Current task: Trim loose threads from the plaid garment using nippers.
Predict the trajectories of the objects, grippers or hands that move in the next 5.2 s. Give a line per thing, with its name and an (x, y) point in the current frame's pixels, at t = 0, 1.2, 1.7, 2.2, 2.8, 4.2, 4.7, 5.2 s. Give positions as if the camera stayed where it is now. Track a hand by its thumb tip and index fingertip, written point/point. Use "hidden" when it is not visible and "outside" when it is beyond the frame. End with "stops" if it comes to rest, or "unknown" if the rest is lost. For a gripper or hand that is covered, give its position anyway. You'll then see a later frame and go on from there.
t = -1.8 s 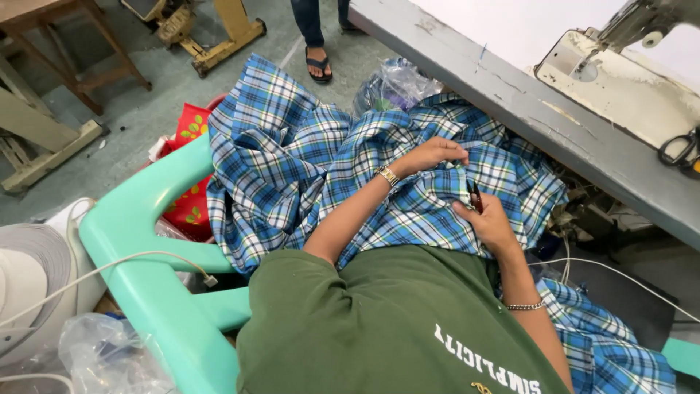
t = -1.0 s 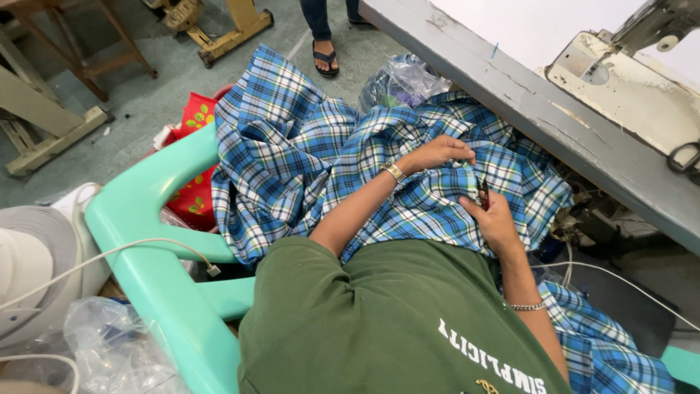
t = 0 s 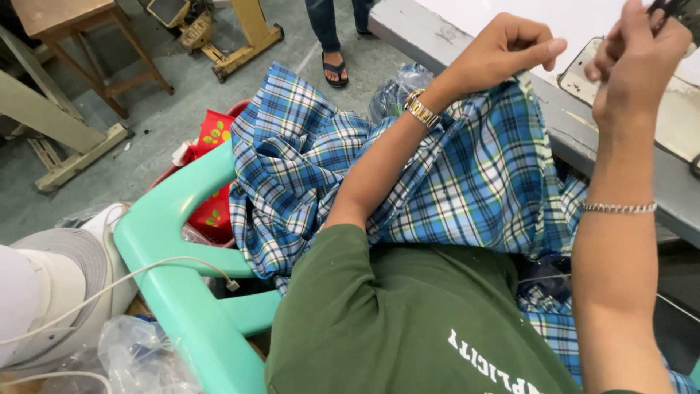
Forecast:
blue plaid garment: (421, 170) (389, 192) (377, 165) (371, 169) (390, 170) (380, 174) (379, 173) (388, 195)
red-handled thread nippers: (663, 11) (534, 186) (548, 195) (529, 212) (539, 234) (516, 252) (514, 248) hidden
left hand: (560, 53)/(548, 79) (454, 172)/(454, 161) (479, 188)/(474, 195) (476, 199)/(469, 197) (483, 204)/(478, 206) (474, 191)/(486, 184) (469, 192)/(471, 186) (415, 156)/(413, 165)
right hand: outside/(624, 45) (499, 194)/(504, 182) (511, 193)/(513, 183) (494, 208)/(506, 215) (511, 226)/(537, 250) (487, 246)/(502, 253) (486, 245)/(497, 248) (560, 213)/(556, 226)

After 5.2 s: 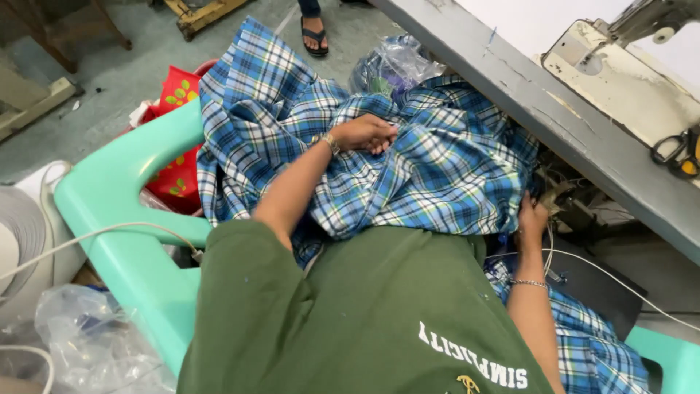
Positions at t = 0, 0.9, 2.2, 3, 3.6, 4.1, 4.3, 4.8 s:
blue plaid garment: (366, 170) (371, 165) (351, 137) (363, 136) (365, 136) (366, 142) stops
red-handled thread nippers: hidden hidden (481, 201) (511, 205) (536, 223) (546, 230) (546, 231) (538, 233)
left hand: (395, 130)/(394, 139) (401, 114)/(402, 133) (442, 160)/(460, 157) (458, 167)/(463, 148) (482, 164)/(489, 159) (477, 193)/(491, 183) (487, 191)/(488, 184) (480, 197)/(494, 195)
right hand: (527, 193)/(523, 206) (531, 196)/(528, 201) (454, 204)/(465, 185) (490, 186)/(491, 189) (508, 197)/(511, 197) (517, 200)/(518, 200) (516, 202)/(517, 200) (508, 208)/(514, 204)

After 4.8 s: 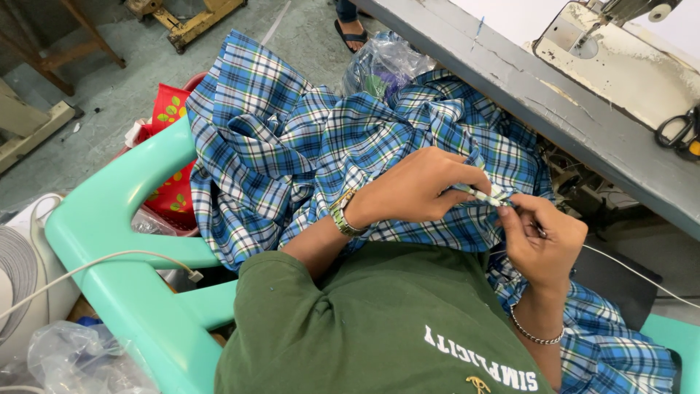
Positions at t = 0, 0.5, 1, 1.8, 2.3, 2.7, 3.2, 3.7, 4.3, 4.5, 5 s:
blue plaid garment: (355, 148) (356, 149) (357, 149) (360, 146) (376, 145) (378, 157) (378, 151) (382, 137) (385, 144) (383, 144) (342, 146)
red-handled thread nippers: (537, 229) (539, 228) (538, 228) (535, 225) (517, 226) (538, 223) (528, 231) (510, 223) (511, 224) (523, 223) (503, 207)
left hand: (473, 197)/(487, 194) (472, 198)/(488, 194) (484, 208)/(489, 199) (474, 197)/(496, 188) (478, 205)/(487, 203) (479, 176)/(485, 176) (483, 185)/(492, 182) (468, 172)/(477, 171) (477, 173)/(470, 177) (482, 190)/(482, 187) (459, 181)/(459, 186)
right hand: (505, 205)/(511, 200) (507, 203)/(513, 201) (506, 204)/(510, 204) (504, 200)/(507, 209) (484, 207)/(491, 210) (509, 194)/(508, 204) (492, 204)/(500, 201) (475, 199)/(483, 198) (487, 197)/(489, 207) (494, 196)/(495, 205) (480, 186)/(481, 197)

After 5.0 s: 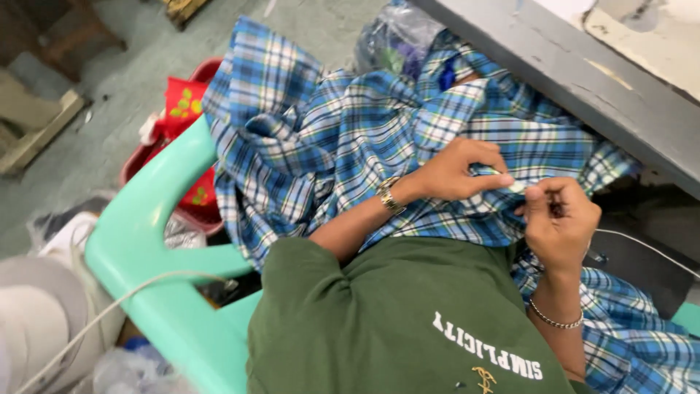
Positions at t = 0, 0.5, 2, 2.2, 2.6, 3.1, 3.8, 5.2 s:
blue plaid garment: (377, 142) (399, 143) (443, 151) (438, 149) (432, 148) (432, 150) (425, 145) (418, 154)
red-handled thread nippers: (557, 207) (584, 203) (598, 216) (615, 222) (597, 209) (577, 208) (554, 214) (545, 217)
left hand: (510, 182)/(508, 184) (525, 192)/(524, 187) (569, 189)/(525, 190) (566, 188)/(562, 186) (564, 196)/(567, 195) (554, 194)/(559, 205) (531, 212)/(533, 219) (529, 214)/(522, 216)
right hand: (531, 184)/(530, 194) (554, 192)/(565, 181) (570, 197)/(572, 199) (586, 219)/(578, 202) (576, 222)/(597, 200) (560, 214)/(579, 201) (539, 227)/(561, 210) (530, 225)/(549, 216)

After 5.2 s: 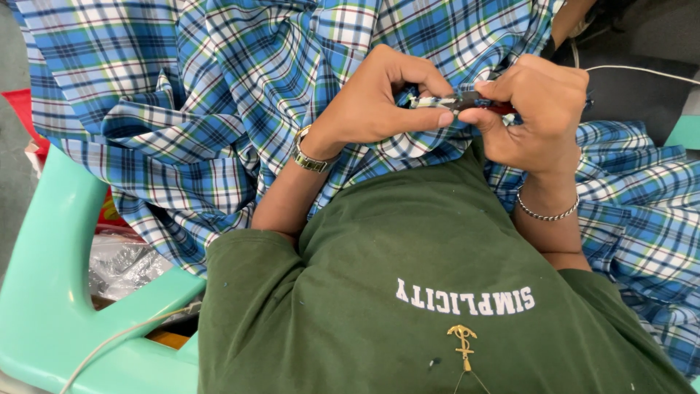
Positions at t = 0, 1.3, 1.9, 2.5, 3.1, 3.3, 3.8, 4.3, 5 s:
blue plaid garment: (290, 88) (288, 93) (278, 76) (273, 75) (278, 80) (270, 77) (279, 86) (281, 86) (277, 92)
red-handled thread nippers: (481, 103) (483, 102) (479, 93) (475, 90) (496, 62) (503, 64) (506, 82) (493, 83) (491, 88)
left hand: (453, 114)/(449, 117) (447, 106)/(455, 107) (442, 98)/(452, 101) (433, 96)/(444, 98) (433, 68)/(434, 53) (435, 69)/(442, 67) (441, 67)/(452, 78) (443, 74)/(460, 76) (449, 90)/(463, 82)
right hand: (464, 122)/(488, 98) (470, 125)/(488, 93) (461, 116)/(487, 87) (460, 105)/(483, 96) (466, 54)/(488, 75) (475, 61)/(490, 75) (487, 106)/(492, 62) (474, 100)/(491, 75) (475, 101)/(491, 81)

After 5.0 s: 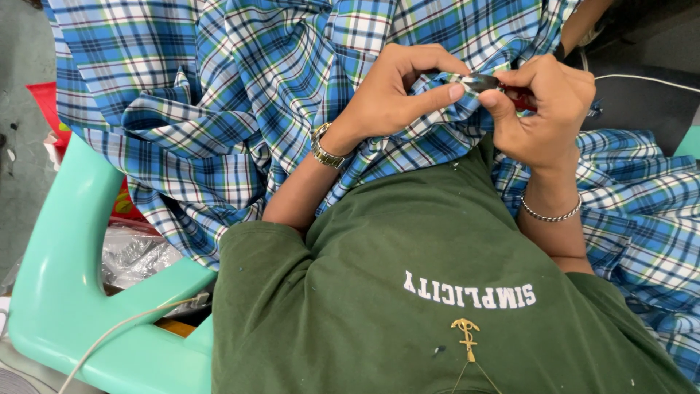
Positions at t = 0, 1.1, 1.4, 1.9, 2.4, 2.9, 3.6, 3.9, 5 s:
left hand: (461, 89)/(475, 82) (464, 100)/(473, 96) (461, 92)/(472, 92) (454, 85)/(412, 108) (455, 85)/(419, 110) (453, 86)/(411, 107) (455, 106)/(480, 78) (458, 99)/(476, 69) (453, 110)/(482, 65)
right hand: (486, 101)/(502, 83) (474, 110)/(497, 89) (481, 99)/(501, 90) (472, 116)/(496, 89) (477, 107)/(501, 90) (473, 109)/(499, 93) (475, 109)/(498, 92) (478, 112)/(499, 95) (470, 108)/(495, 97)

